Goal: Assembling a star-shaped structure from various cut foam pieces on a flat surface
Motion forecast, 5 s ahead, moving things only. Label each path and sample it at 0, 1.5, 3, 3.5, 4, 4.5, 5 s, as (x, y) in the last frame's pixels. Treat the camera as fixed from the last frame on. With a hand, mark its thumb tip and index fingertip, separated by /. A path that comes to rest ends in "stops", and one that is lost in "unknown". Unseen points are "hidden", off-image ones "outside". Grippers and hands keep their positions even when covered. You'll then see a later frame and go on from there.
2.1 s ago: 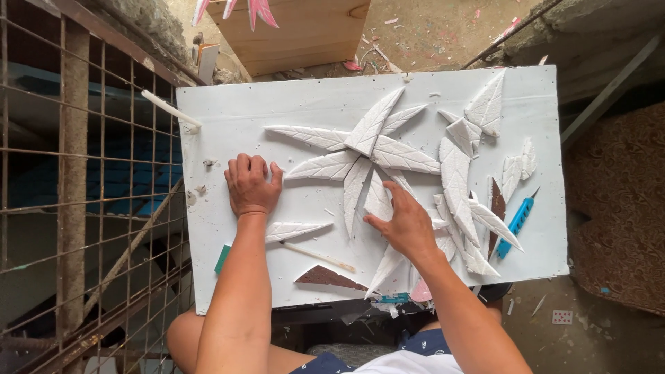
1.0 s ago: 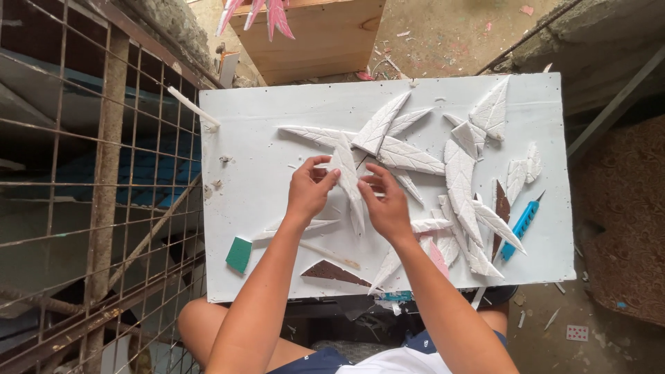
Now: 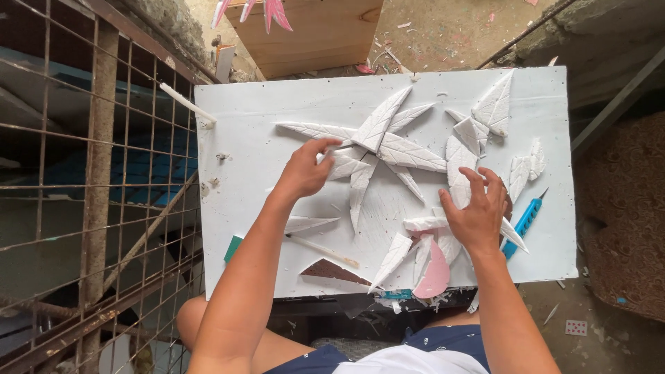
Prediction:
wide white foam blade piece: (324, 169) (250, 175) stops
slim white foam blade piece: (300, 223) (300, 223) (327, 186) (337, 174) (345, 161) (349, 162) (353, 166)
large curved white foam piece: (461, 179) (462, 183) (506, 181) stops
left hand: (330, 158)/(340, 143) (254, 166)/(257, 158) (306, 185)/(326, 174) (351, 189)/(347, 178) (351, 180)/(353, 156) (358, 180)/(353, 153) (361, 186)/(354, 161)
right hand: (445, 192)/(462, 171) (448, 192)/(465, 165) (494, 202)/(515, 177) (492, 192)/(508, 168) (406, 148)/(405, 138) (378, 146)/(376, 141) (378, 147)/(376, 140)

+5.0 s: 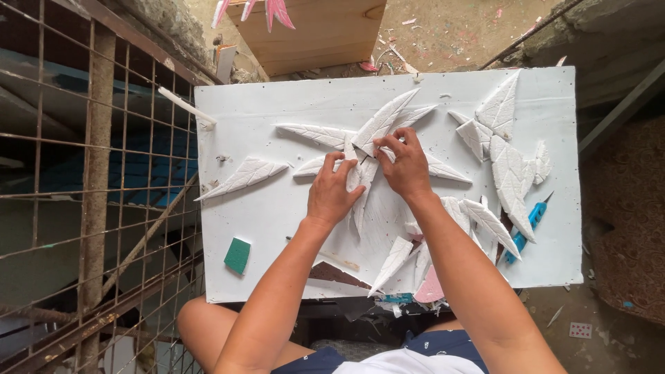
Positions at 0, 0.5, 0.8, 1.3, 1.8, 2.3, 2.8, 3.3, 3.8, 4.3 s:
slim white foam blade piece: (352, 169) (341, 176) (327, 189) (280, 218) hidden hidden hidden hidden hidden hidden
left hand: (360, 189)/(353, 164) (335, 191)/(347, 177) (327, 204)/(332, 188) (336, 188)/(339, 168) (345, 178)/(343, 160) (347, 183)/(367, 149) (345, 185)/(371, 151) (346, 184)/(371, 150) (346, 183)/(369, 151) (346, 184)/(376, 153)
right hand: (378, 150)/(376, 143) (378, 150)/(377, 143) (379, 150)/(377, 143) (379, 150)/(377, 145) (380, 149)/(378, 145) (378, 149)/(376, 144) (389, 153)/(388, 132) stops

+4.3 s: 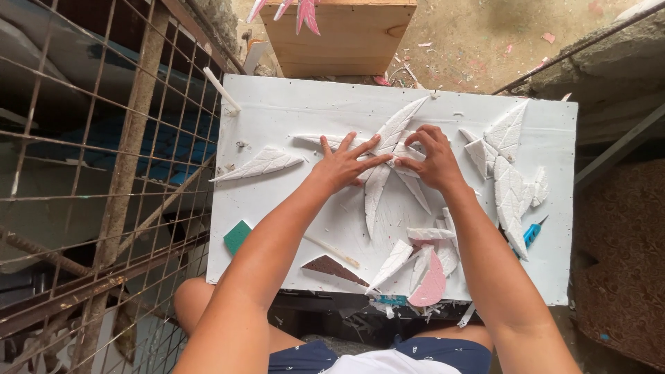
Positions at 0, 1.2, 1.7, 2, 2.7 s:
narrow white foam point: (425, 127) (425, 127) (413, 134) (414, 135) (425, 132)
right hand: (394, 159)/(407, 143) (399, 157)/(407, 146) (419, 141)/(410, 129) (420, 139)/(409, 132) (405, 147)/(394, 130)

